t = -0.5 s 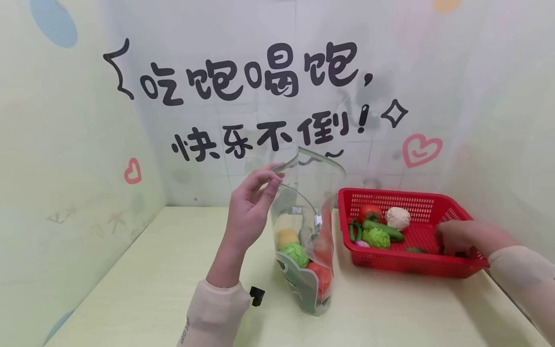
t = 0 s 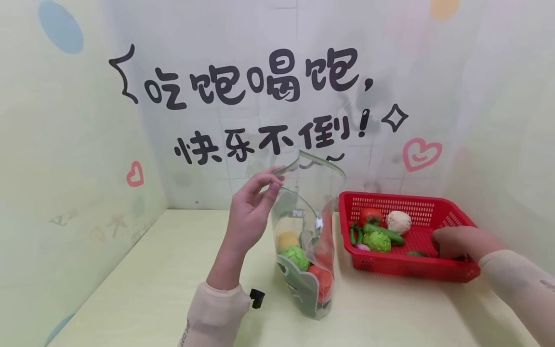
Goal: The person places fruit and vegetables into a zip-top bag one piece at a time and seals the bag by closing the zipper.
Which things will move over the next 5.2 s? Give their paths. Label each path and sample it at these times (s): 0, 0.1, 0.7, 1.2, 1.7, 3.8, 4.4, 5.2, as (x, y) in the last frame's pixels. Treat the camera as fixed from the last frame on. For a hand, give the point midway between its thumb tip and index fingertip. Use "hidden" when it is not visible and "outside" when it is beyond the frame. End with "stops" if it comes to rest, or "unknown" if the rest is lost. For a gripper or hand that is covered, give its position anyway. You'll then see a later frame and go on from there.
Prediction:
dark avocado: hidden hidden (397, 162) (307, 173) (294, 246) stops
white cauliflower: (398, 223) (398, 223) (398, 223) (398, 223) (398, 223) hidden (370, 156) (297, 182)

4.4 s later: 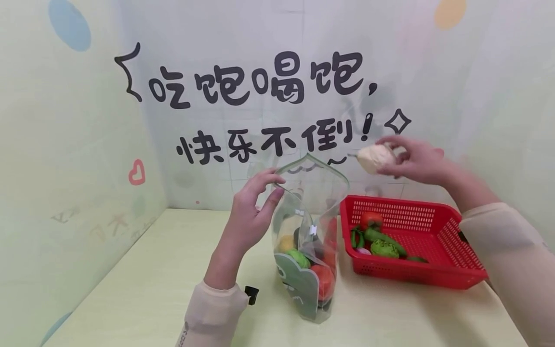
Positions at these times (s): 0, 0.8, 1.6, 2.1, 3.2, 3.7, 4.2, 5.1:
white cauliflower: (376, 159) (304, 183) (305, 230) stops
light green cabbage: (384, 250) (384, 250) (384, 250) (384, 250) (384, 250) (384, 238) (384, 229) (374, 168)
right hand: (369, 161) (306, 185) (312, 191) (309, 199) (364, 241) unknown

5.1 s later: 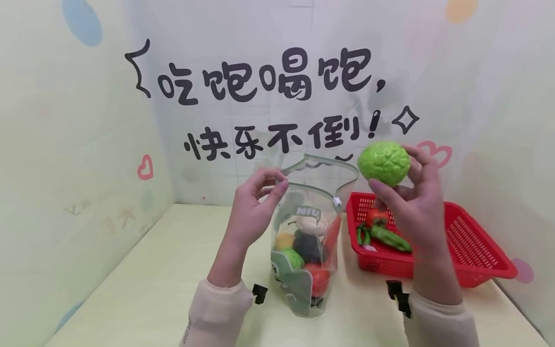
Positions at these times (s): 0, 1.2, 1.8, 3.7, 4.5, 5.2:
light green cabbage: (384, 164) (293, 234) stops
dark green bell pepper: hidden hidden hidden (432, 249) (363, 141) (316, 231)
left hand: (278, 184) (274, 178) (277, 178) (281, 180) (315, 200) (301, 192)
right hand: (378, 167) (340, 184) (346, 184) (399, 242) (346, 148) (311, 175)

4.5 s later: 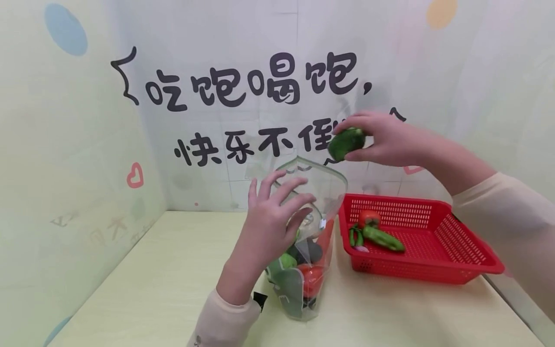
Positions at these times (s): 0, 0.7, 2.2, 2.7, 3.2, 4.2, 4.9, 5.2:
dark green bell pepper: (346, 144) (293, 259) stops
long green chili pepper: (383, 239) (383, 239) hidden (389, 219) (354, 128) (302, 217) stops
left hand: (303, 203) (289, 195) (283, 199) stops
right hand: (332, 150) (299, 178) unknown

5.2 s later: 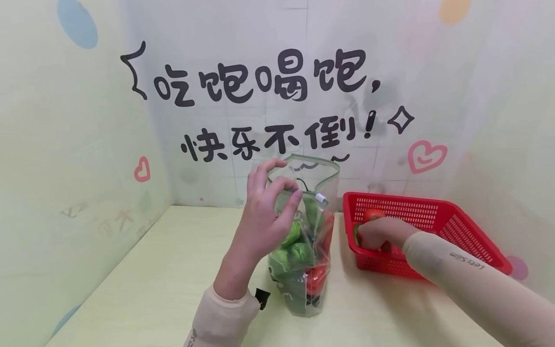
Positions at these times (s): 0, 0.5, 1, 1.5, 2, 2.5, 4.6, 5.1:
small purple cabbage: (371, 242) (372, 240) (354, 174) (323, 143) (312, 164) (316, 230) stops

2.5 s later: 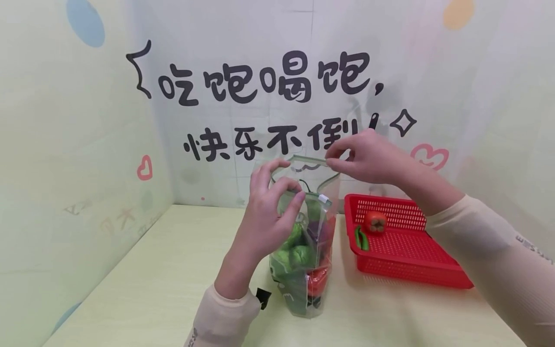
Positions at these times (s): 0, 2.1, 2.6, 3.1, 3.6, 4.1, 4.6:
orange-red persimmon: (375, 223) hidden hidden hidden (333, 249) (333, 249) (345, 244)

